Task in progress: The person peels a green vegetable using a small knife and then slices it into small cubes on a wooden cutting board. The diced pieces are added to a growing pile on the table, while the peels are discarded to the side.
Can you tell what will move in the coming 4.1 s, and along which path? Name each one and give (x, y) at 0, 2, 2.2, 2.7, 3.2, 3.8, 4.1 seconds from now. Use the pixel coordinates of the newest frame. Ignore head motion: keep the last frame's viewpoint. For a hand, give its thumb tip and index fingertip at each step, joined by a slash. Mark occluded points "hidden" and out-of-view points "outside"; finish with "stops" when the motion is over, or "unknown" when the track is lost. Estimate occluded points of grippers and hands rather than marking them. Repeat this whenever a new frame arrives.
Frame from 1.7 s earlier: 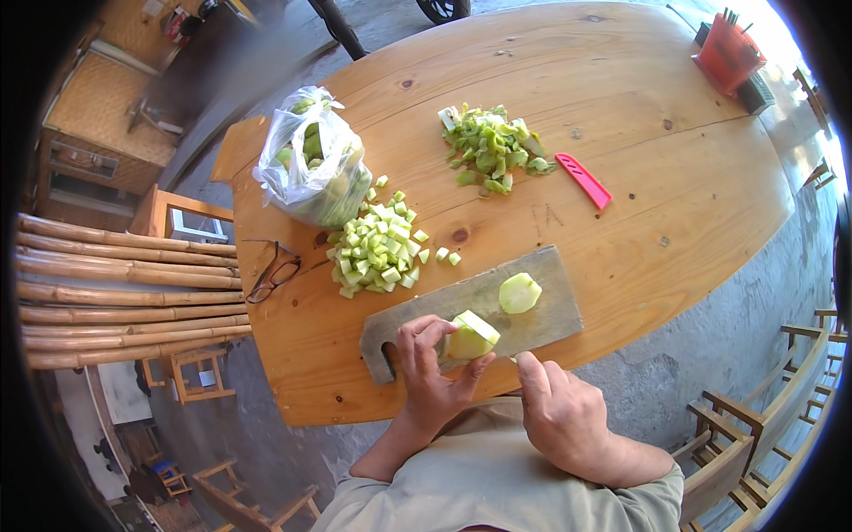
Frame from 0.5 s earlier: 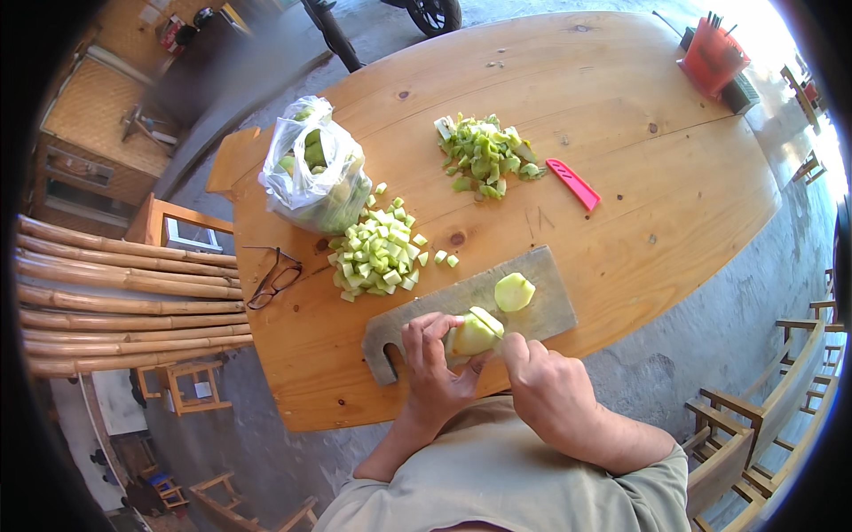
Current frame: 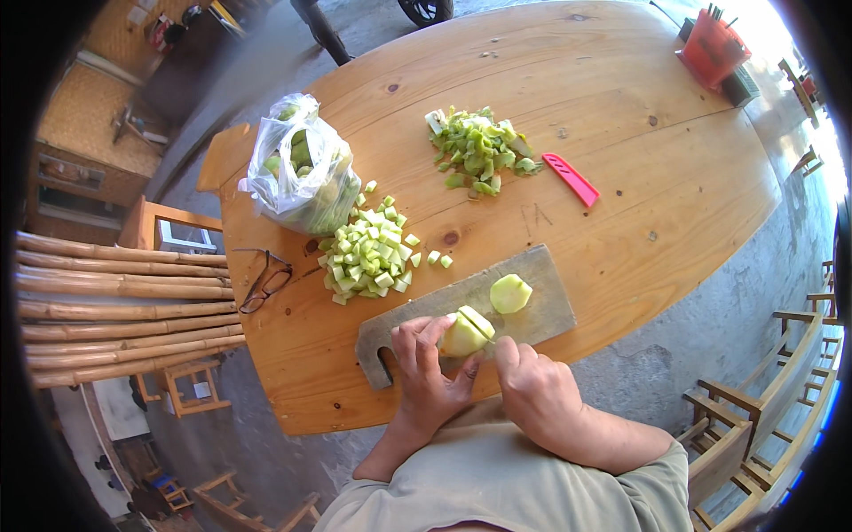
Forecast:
peeled green vegetable: (463, 334) (442, 344) (443, 341) (443, 346) stops
left hand: (481, 352)/(449, 318) (461, 356)/(421, 325) (455, 361)/(427, 321) (465, 370)/(413, 348) (466, 374)/(428, 334) (465, 375)/(426, 341) (467, 379)/(425, 342)

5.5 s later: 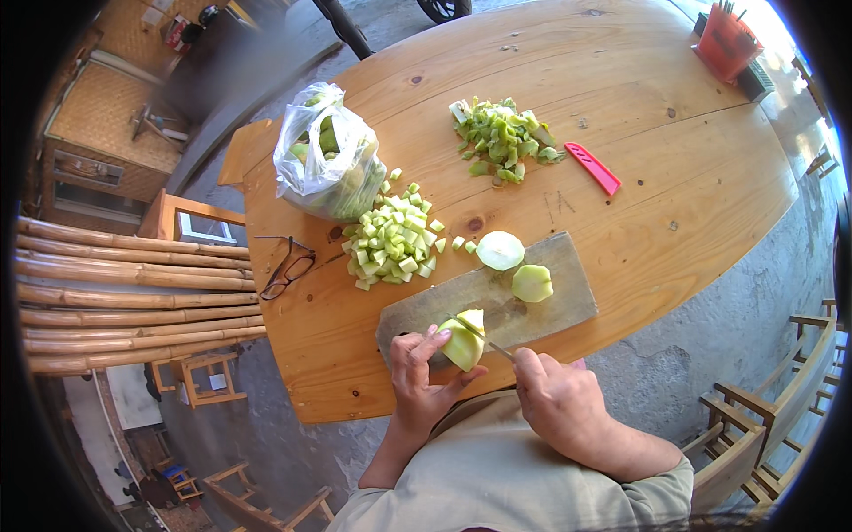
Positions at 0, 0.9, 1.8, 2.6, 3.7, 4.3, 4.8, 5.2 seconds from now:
small knife with pink handle: (505, 352) (484, 343) (492, 358) (492, 356) (489, 339) (488, 365) stops
right hand: (527, 377)/(527, 368) (502, 369)/(505, 361) (514, 381)/(518, 378) (509, 383)/(512, 376) (512, 366)/(519, 360) (507, 385)/(510, 382) stops

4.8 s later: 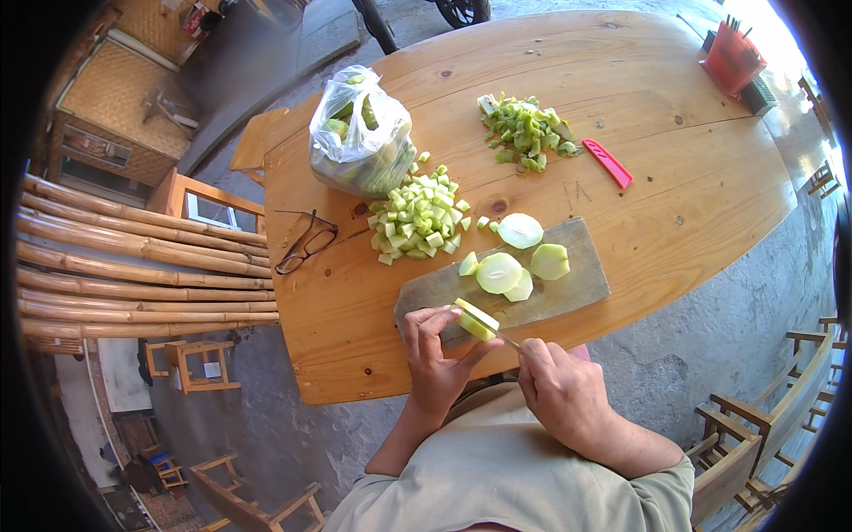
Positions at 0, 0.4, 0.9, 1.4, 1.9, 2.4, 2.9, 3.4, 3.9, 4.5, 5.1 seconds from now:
small knife with pink handle: (510, 342) (513, 340) (511, 339) (511, 341) (504, 341) (495, 333) (493, 328) (490, 326) (498, 315) stops
peeled green vegetable: (475, 322) (474, 322) (475, 322) (475, 321) (475, 321) (471, 316) (470, 314) (468, 314) (449, 317) (456, 322) (462, 319)
left hand: (500, 342)/(455, 312) (501, 342)/(454, 312) (500, 343)/(455, 313) (500, 343)/(457, 313) (498, 343)/(456, 315) (491, 340)/(452, 313) (486, 335)/(451, 308) (487, 334)/(450, 307) (452, 338)/(434, 306) (472, 348)/(434, 333) (476, 340)/(441, 303)
right hand: (526, 365)/(528, 358) (530, 363)/(532, 356) (528, 364)/(530, 358) (528, 365)/(529, 359) (518, 364)/(521, 349) (516, 359)/(514, 345) (515, 349)/(514, 343) (511, 351)/(513, 345) (514, 340)/(525, 339) (523, 331)/(538, 337) (521, 343)/(526, 335)

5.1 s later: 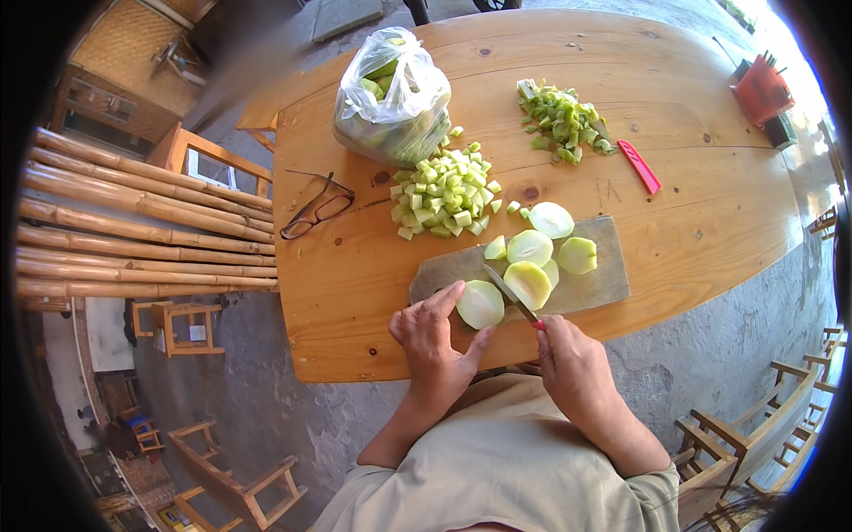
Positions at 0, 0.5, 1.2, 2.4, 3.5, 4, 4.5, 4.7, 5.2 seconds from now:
small knife with pink handle: (522, 307) (514, 315) (506, 309) (505, 319) (502, 324) (500, 325) (500, 328) (498, 321) (536, 293)
angular green vegetable slice: (578, 255) (578, 255) (578, 255) (578, 255) (578, 255) (578, 255) (578, 255) (578, 255) (594, 244)
round green vegetable slice: (527, 285) (527, 285) (527, 285) (527, 285) (527, 285) (527, 285) (527, 285) (528, 285) (560, 268)
left hand: (490, 328)/(461, 286) (492, 328)/(465, 296) (493, 328)/(466, 298) (490, 330)/(465, 306) (481, 328)/(465, 314) unknown
right hand: (538, 336)/(543, 328) (535, 338)/(540, 329) (531, 339)/(532, 335) (530, 350)/(533, 344) (517, 346)/(532, 353) (513, 348)/(530, 353) (513, 350)/(525, 353) (512, 338)/(530, 343) (549, 313)/(564, 324)

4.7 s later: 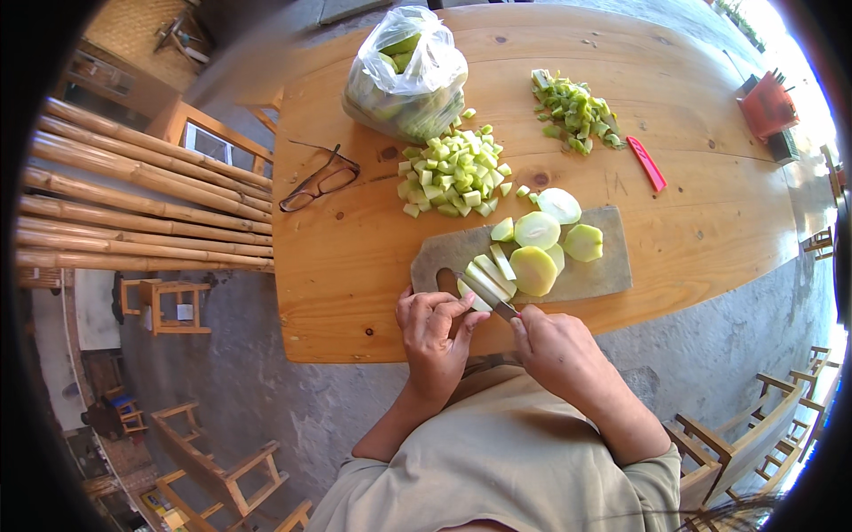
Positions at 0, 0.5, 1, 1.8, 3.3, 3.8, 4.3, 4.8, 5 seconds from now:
small knife with pink handle: (501, 306) (540, 280) (518, 306) (518, 300) (509, 311) (508, 312) (538, 310) (581, 304) (584, 303)
angular green vegetable slice: (583, 242) (601, 234) stops
round green vegetable slice: (534, 270) (568, 255) stops
left hand: (485, 315)/(471, 298) (476, 299)/(467, 292) (484, 300)/(473, 292) (474, 306)/(471, 293) (480, 303)/(464, 300) (476, 304)/(464, 302) (478, 293)/(467, 289) (508, 276)/(494, 255) (508, 276)/(503, 261)
right hand: (515, 324)/(531, 330) (553, 300)/(567, 312) (529, 326)/(546, 333) (535, 321)/(551, 330) (526, 331)/(545, 338) (527, 329)/(538, 335) (560, 318)/(571, 332) (599, 319)/(614, 338) (603, 321)/(618, 338)

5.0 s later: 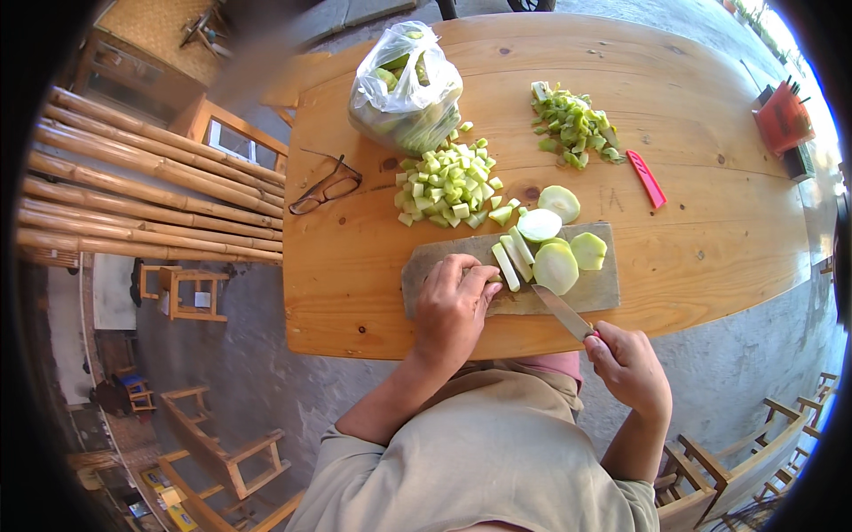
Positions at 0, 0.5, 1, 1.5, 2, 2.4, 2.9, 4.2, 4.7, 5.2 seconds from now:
small knife with pink handle: (570, 318) (583, 325) (585, 329) (581, 331) (567, 312) (518, 298) (513, 295) (501, 307) stops
pale green vegetable strip: (506, 267) (506, 267) (506, 267) (512, 270) (480, 271) (472, 277) (473, 277) (465, 284) stops
left hand: (495, 287)/(491, 272) (472, 217)/(476, 205) (478, 244)/(474, 226) (497, 280)/(509, 264) (480, 276)/(474, 264) (478, 280)/(464, 271) (478, 284)/(469, 273) (468, 296)/(457, 284) stops
right hand: (587, 337)/(602, 356) (598, 347)/(609, 362) (600, 352)/(612, 366) (595, 352)/(608, 367) (581, 340)/(590, 350) (532, 319)/(545, 327) (530, 319)/(542, 328) (517, 329)/(532, 338) stops

